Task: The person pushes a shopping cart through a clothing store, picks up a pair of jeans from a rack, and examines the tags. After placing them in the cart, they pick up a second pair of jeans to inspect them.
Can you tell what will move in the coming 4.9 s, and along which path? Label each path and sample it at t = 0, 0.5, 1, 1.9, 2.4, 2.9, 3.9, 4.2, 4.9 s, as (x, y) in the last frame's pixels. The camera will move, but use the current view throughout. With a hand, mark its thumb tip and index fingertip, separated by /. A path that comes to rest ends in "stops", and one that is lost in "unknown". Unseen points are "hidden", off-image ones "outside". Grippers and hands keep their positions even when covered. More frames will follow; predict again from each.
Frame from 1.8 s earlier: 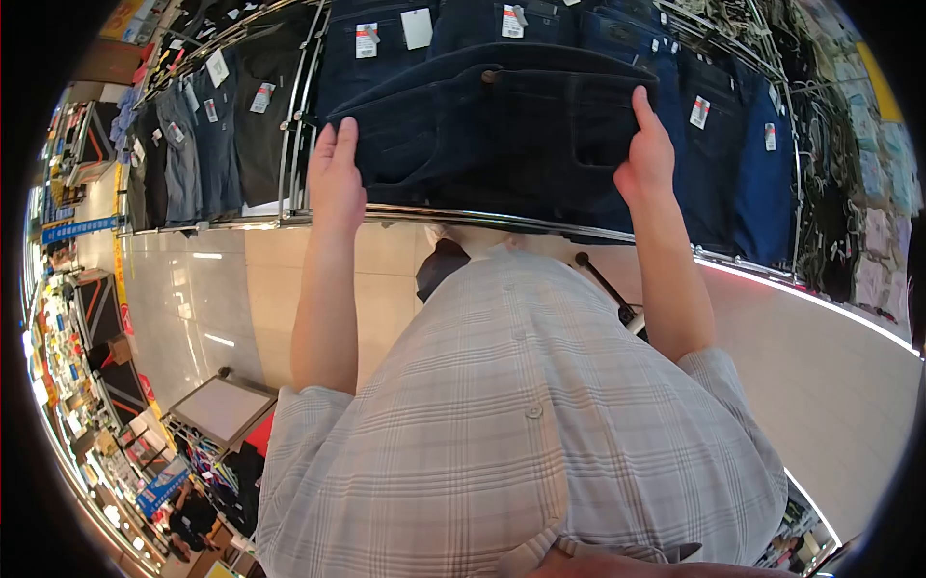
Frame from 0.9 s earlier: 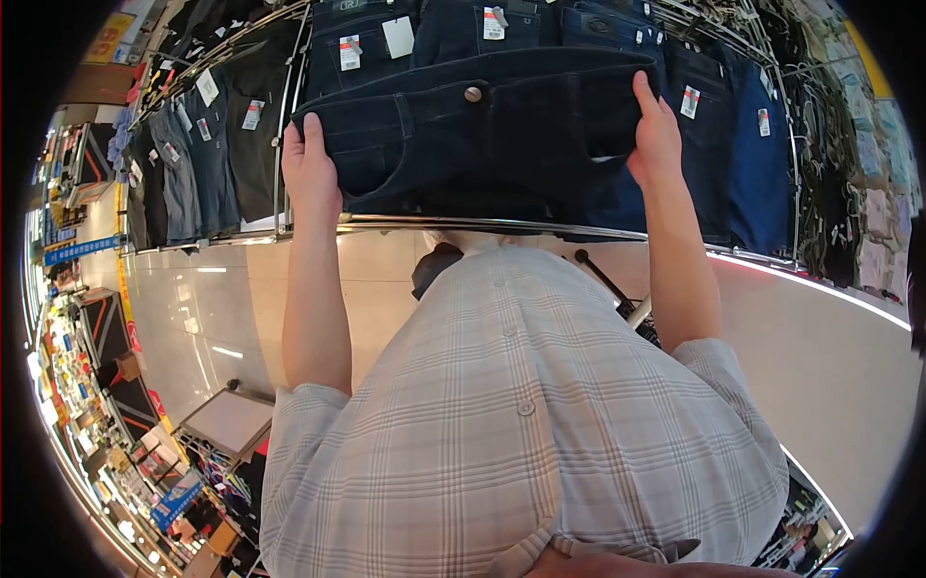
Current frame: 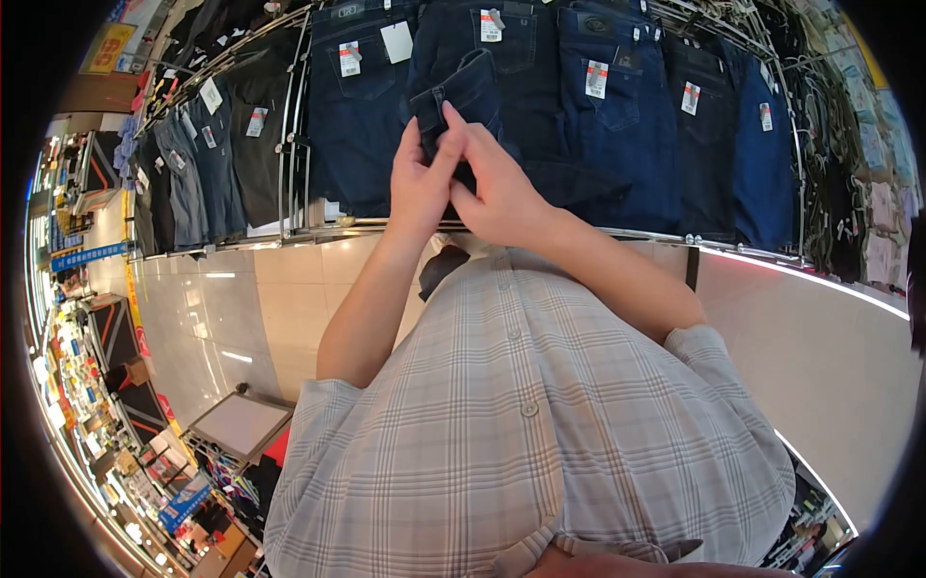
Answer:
dark navy jeans with tags: (485, 133) (463, 149) (454, 156) (444, 177) (452, 172) (437, 180) (474, 164) (460, 155) (465, 159)
left hand: (447, 126)/(457, 121) (431, 151)/(428, 119) (385, 145)/(366, 109) (309, 73)/(325, 93) (329, 109)/(327, 117) (412, 118)/(421, 121) (418, 168)/(430, 161) (396, 155)/(396, 138) (402, 159)/(394, 135)
right hand: (452, 179)/(449, 109) (513, 88)/(522, 60) (490, 100)/(486, 99) (517, 160)/(519, 159) (548, 131)/(543, 134) (471, 186)/(492, 107) (522, 101)/(505, 100) (510, 115)/(507, 103) (509, 126)/(512, 108)

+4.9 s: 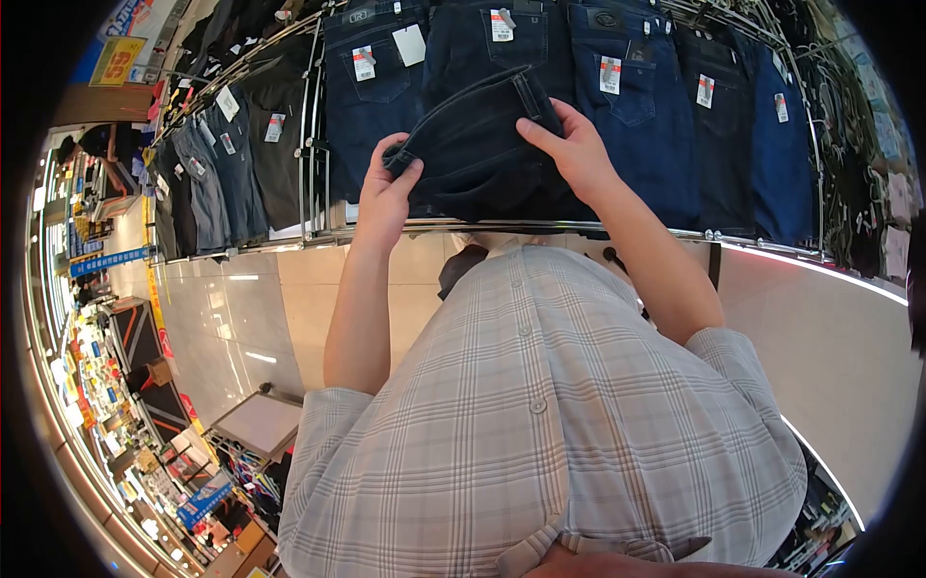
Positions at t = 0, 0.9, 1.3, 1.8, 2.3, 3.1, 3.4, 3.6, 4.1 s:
dark navy jeans with tags: (480, 159) (495, 168) (494, 170) (488, 159) (490, 146) (500, 152) (502, 158) (505, 159) (499, 168)
left hand: (418, 161)/(410, 138) (431, 175)/(422, 138) (438, 174)/(424, 150) (459, 172)/(444, 154) (507, 196)/(499, 142) (520, 164)/(490, 137) (512, 160)/(488, 135) (495, 157)/(483, 137) (473, 168)/(472, 139)
right hand: (521, 125)/(524, 107) (541, 137)/(543, 113) (543, 140)/(539, 112) (532, 142)/(559, 98) (508, 141)/(495, 139) (522, 134)/(507, 135) (529, 127)/(507, 136) (528, 127)/(505, 135) (522, 135)/(507, 133)

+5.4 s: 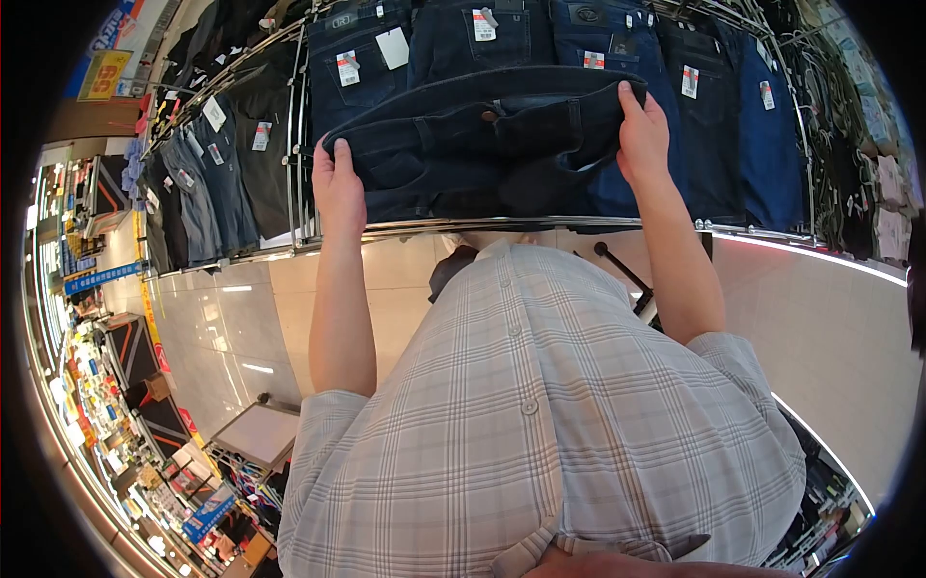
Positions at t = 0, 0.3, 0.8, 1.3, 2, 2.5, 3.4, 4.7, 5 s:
dark navy jeans with tags: (489, 152) (485, 145) (489, 146) (486, 147) (473, 142) (438, 146) (422, 140) (415, 181) (421, 179)
left hand: (339, 140)/(345, 127) (321, 132)/(327, 126) (336, 124)/(348, 115) (348, 128)/(358, 116) (350, 121)/(360, 108) (351, 121)/(362, 109) (441, 159)/(431, 129) (358, 186)/(350, 174) (365, 186)/(355, 174)
right hand: (625, 85)/(611, 82) (646, 73)/(632, 75) (641, 79)/(623, 79) (607, 85)/(590, 86) (592, 95)/(579, 92) (540, 99)/(526, 94) (444, 129)/(424, 119) (485, 163)/(483, 149) (477, 155)/(472, 139)

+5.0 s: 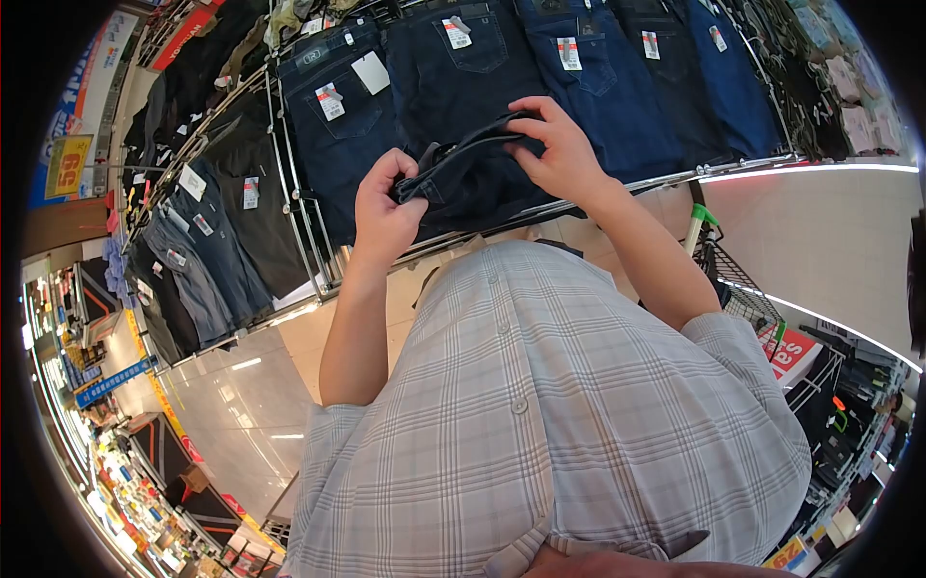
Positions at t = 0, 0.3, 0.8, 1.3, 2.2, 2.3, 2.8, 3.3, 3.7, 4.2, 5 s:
dark navy jeans with tags: (475, 179) (470, 176) (469, 185) (464, 193) (451, 192) (452, 190) (450, 156) (463, 89) (441, 102) (436, 114) (461, 123)
left hand: (415, 198)/(406, 187) (410, 202)/(402, 188) (417, 217)/(411, 199) (416, 216)/(407, 199) (397, 204)/(390, 188) (394, 201)/(386, 184) (367, 121)/(354, 100) (325, 30)/(320, 4) (416, 55)/(396, 35) (528, 193)/(516, 86) (388, 65)/(392, 55)
right hand: (519, 147)/(513, 132) (525, 147)/(508, 128) (514, 145)/(511, 135) (513, 156)/(502, 147) (496, 155)/(488, 147) (501, 153)/(491, 143) (503, 154)/(491, 99) outside (435, 117)/(466, 50) (504, 58)/(479, 71) (514, 38)/(501, 36)

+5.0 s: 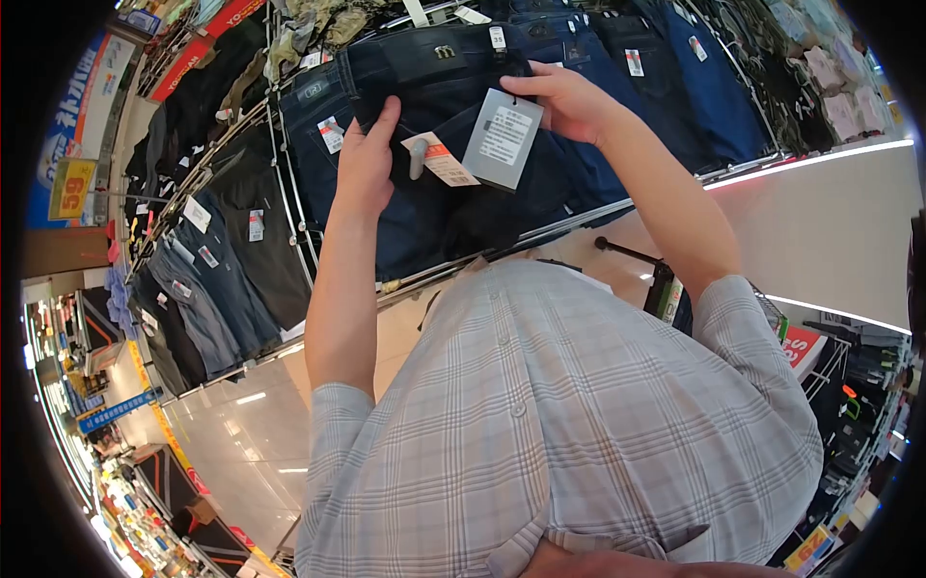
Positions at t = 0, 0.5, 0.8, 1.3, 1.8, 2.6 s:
dark navy jeans with tags: (463, 152) (470, 141) (476, 137) (494, 125) (483, 59) (513, 215)
left hand: (393, 99)/(395, 90) (384, 99)/(386, 91) (387, 94)/(389, 92) (404, 69)/(401, 64) outside (472, 239)/(478, 231)
right hand: (507, 70)/(495, 68) (509, 65)/(500, 63) (514, 62)/(502, 56) (522, 77)/(515, 59) outside (580, 154)/(565, 156)

